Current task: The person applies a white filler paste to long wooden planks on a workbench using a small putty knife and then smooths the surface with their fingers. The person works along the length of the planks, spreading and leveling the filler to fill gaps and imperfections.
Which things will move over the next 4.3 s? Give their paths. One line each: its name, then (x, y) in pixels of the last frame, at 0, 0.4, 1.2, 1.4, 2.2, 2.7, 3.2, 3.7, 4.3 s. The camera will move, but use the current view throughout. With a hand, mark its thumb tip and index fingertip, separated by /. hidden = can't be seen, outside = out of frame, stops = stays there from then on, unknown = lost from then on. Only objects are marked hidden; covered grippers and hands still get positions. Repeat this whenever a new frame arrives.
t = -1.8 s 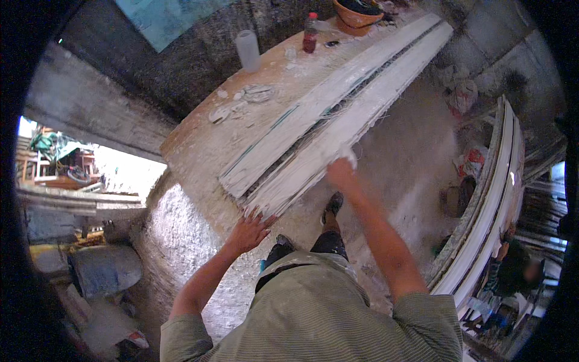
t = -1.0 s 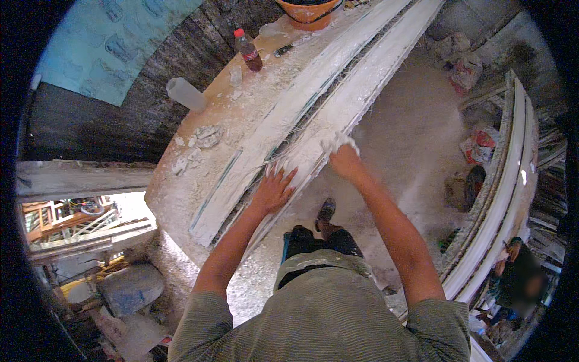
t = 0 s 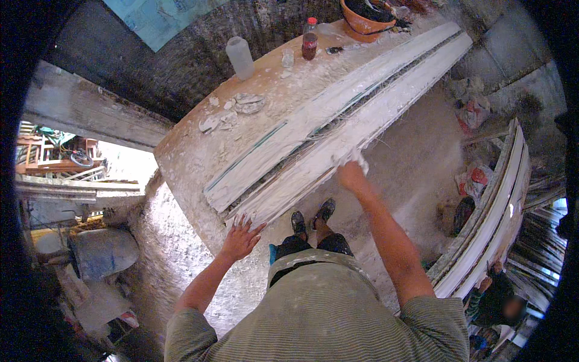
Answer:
left hand: (260, 237)/(264, 222) (260, 238)/(264, 223) (287, 214)/(293, 199) (307, 195)/(314, 179) (341, 166)/(345, 153) (376, 130)/(377, 116) (401, 117)/(400, 105) (367, 153)/(363, 132) (278, 233)/(271, 211)
right hand: (337, 172)/(342, 172) (293, 215)/(301, 212) (310, 188)/(318, 187) (325, 173)/(330, 170) (347, 157)/(352, 159) (397, 117)/(398, 118) (400, 114)/(404, 116) (381, 121)/(388, 123) (287, 216)/(290, 194)

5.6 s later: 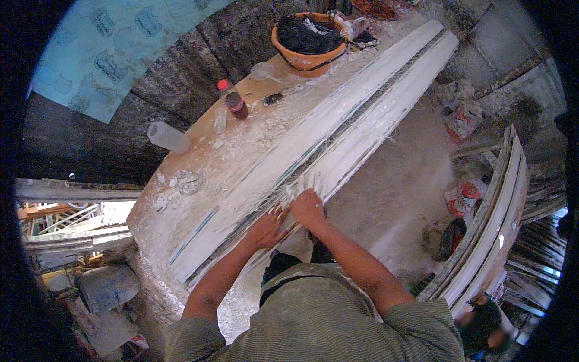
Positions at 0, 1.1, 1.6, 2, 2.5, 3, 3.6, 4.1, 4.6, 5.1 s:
left hand: (289, 230)/(287, 207) (244, 286)/(243, 267) (251, 262)/(250, 241) (322, 196)/(319, 172) (378, 148)/(376, 128) (339, 195)/(337, 177) (366, 152)/(360, 133) (413, 113)/(407, 99) (361, 169)/(360, 151) (311, 223)/(311, 205)
right hand: (293, 202)/(303, 200) (270, 250)/(277, 248) (276, 215)/(289, 213) (348, 135)/(354, 140) (398, 94)/(399, 97) (361, 147)/(365, 148) (385, 101)/(390, 106) (420, 74)/(421, 77) (392, 106)/(395, 109) (342, 195)/(350, 189)

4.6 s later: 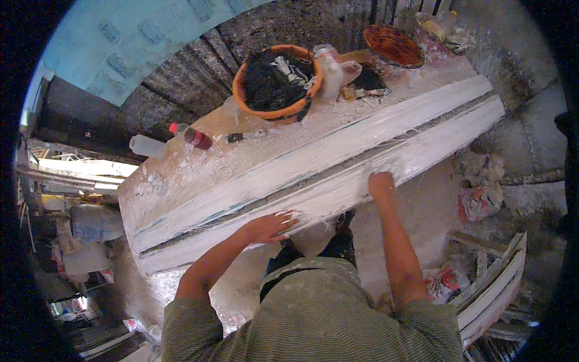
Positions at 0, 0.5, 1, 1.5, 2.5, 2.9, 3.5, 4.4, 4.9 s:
left hand: (289, 237)/(298, 219) (231, 260)/(237, 245) (292, 234)/(303, 219) (303, 230)/(312, 214) (392, 183)/(392, 171) (449, 151)/(451, 139) (465, 147)/(465, 136) (482, 127)/(482, 118) (489, 131)/(485, 122)
right hand: (374, 176)/(379, 179) (257, 253)/(273, 250) (320, 213)/(325, 214) (329, 220)/(334, 219) (401, 171)/(403, 172) (461, 140)/(461, 143) (465, 138)/(467, 143) (490, 115)/(491, 119) (485, 131)/(485, 132)

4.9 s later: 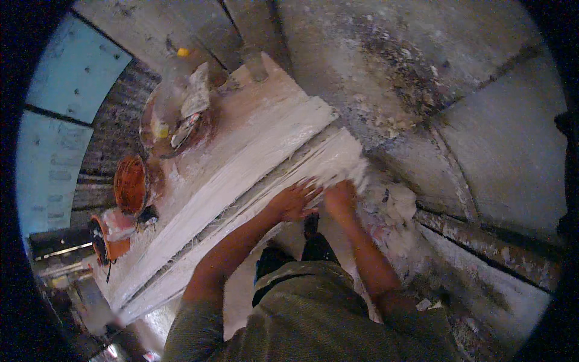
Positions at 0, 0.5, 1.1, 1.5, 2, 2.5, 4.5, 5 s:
left hand: (317, 210)/(320, 187) (296, 229)/(295, 203) (189, 284)/(177, 276) (178, 316)/(178, 311) (179, 330)/(184, 321) (166, 335)/(171, 325) (149, 342)/(152, 334) (147, 337)/(150, 330)
right hand: (330, 194)/(336, 193) (335, 187)/(343, 188) (212, 279)/(200, 263) (186, 285)/(181, 277) (178, 285)/(177, 279) (159, 294)/(159, 290) (135, 310)/(134, 308) (146, 309)/(144, 304)

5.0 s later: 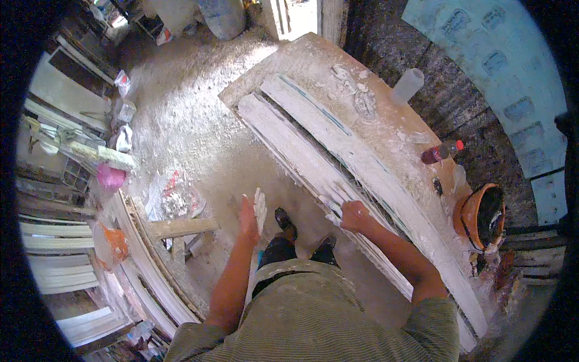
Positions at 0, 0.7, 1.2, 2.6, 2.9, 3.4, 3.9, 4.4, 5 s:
left hand: (245, 196)/(260, 195) (216, 204)/(229, 198) (226, 183)/(239, 179) (271, 98)/(273, 98) (254, 80)/(258, 81) (260, 85)/(263, 77) (262, 87)/(261, 87) (251, 79)/(254, 75) (279, 113)/(303, 110)
right hand: (346, 223)/(349, 215) (324, 200)/(329, 191) (279, 153)/(282, 145) (364, 215)/(377, 218) (360, 184)/(372, 183) (347, 161)/(351, 168) (268, 111)/(281, 123) (277, 124)/(283, 134) (360, 168)/(358, 176)

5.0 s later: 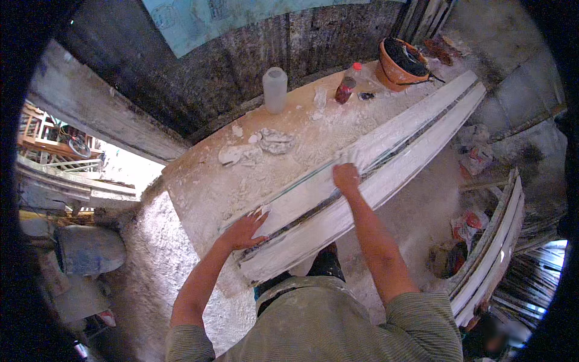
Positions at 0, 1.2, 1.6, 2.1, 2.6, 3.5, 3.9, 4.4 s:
left hand: (268, 240)/(266, 212) (310, 218)/(312, 198) (268, 242)/(266, 213) (360, 173)/(356, 149) (384, 163)/(383, 147) (252, 243)/(240, 223) (218, 262)/(205, 247) (222, 244)/(215, 226)
right hand: (336, 168)/(340, 171) (345, 161)/(353, 163) (284, 220)/(295, 214) (376, 141)/(378, 146) (393, 134)/(396, 135) (266, 234)/(275, 211) (284, 219)/(294, 215) (241, 268)/(252, 259)

